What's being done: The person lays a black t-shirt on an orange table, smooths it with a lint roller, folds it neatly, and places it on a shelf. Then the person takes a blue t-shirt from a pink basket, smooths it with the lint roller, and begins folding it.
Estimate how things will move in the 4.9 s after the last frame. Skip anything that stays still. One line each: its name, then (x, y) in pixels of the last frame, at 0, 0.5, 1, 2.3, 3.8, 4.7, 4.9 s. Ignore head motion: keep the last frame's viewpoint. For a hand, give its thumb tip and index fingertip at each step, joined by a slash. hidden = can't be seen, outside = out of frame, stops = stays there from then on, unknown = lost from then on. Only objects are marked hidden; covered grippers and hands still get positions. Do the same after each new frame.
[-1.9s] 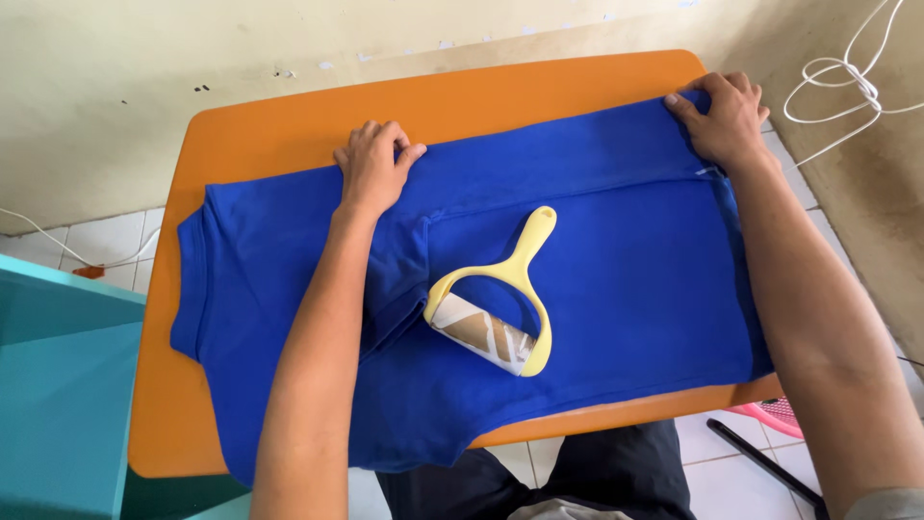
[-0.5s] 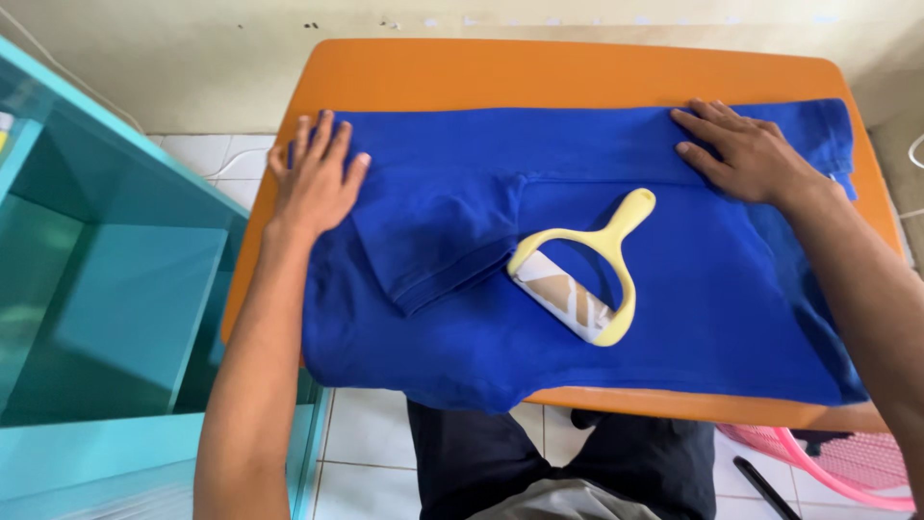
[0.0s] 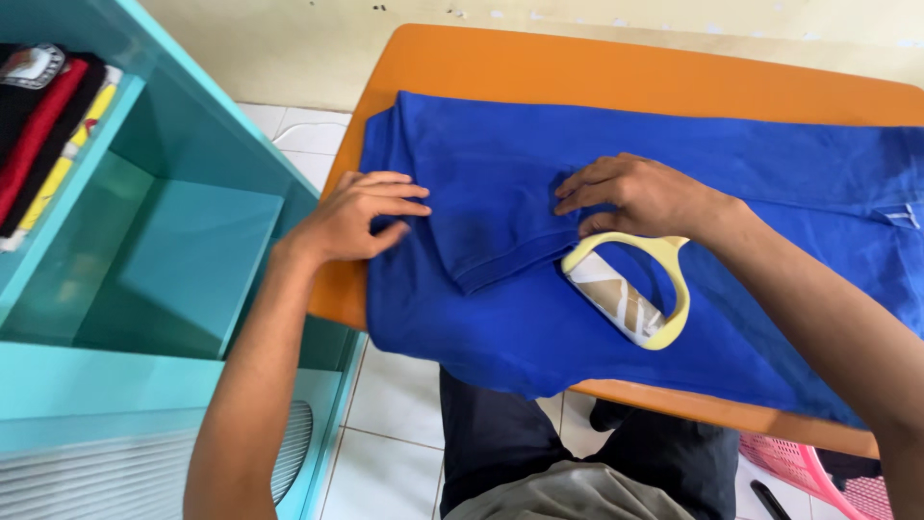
left hand: (404, 232)/(424, 214) (436, 248)/(452, 235) (445, 123)/(432, 143) (445, 132)/(443, 121) (513, 158)/(499, 112) (502, 170)/(495, 143) (492, 206)/(492, 184)
right hand: (585, 235)/(562, 215) (571, 245)/(541, 225) (566, 121)/(561, 131) (563, 145)/(580, 135) (531, 175)/(529, 133) (793, 190)/(795, 158) (832, 245)/(839, 219)

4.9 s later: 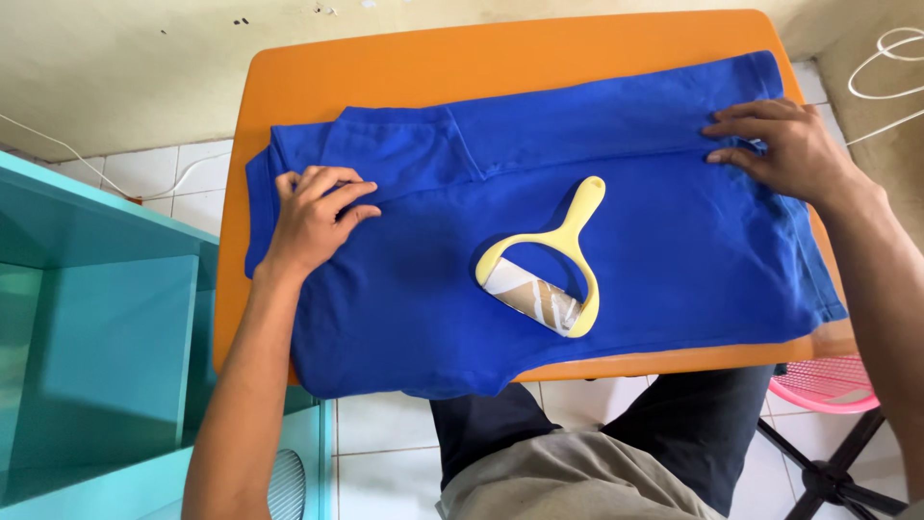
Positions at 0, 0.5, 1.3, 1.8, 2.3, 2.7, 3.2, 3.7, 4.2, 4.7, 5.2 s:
blue t-shirt: (534, 227) (534, 221) (523, 218) (518, 205) (518, 187) (519, 183) (541, 171) stops
yellow lint roller: (543, 269) (543, 269) (543, 269) (543, 269) (543, 269) (543, 269) (561, 199) (744, 133) (655, 181) (658, 210) (645, 208)
left hand: (381, 214)/(374, 193) (362, 197)/(363, 189) (344, 133)/(301, 109) unknown
right hand: (710, 161)/(710, 135) (728, 136)/(732, 134) (655, 87)/(650, 54) (672, 65)/(673, 29) (676, 48)/(675, 16) (669, 48)/(682, 10) (549, 182)/(530, 147) (758, 110)/(755, 81) (692, 175)/(690, 144) (796, 277)/(822, 269) (797, 262)/(814, 256)

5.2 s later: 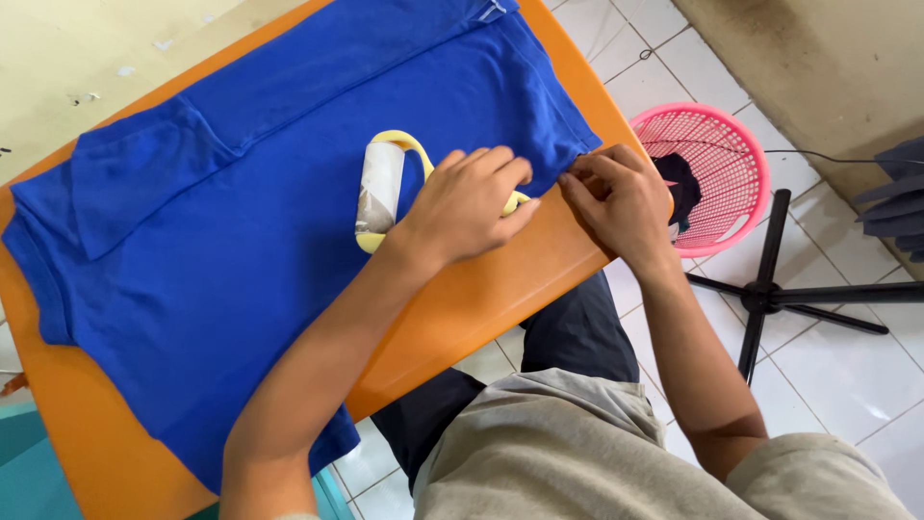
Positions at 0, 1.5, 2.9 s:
left hand: (530, 201)/(520, 183) (563, 191)/(551, 178) (307, 139)/(316, 136)
right hand: (564, 181)/(576, 169) (623, 153)/(635, 121) (404, 225)/(411, 139)

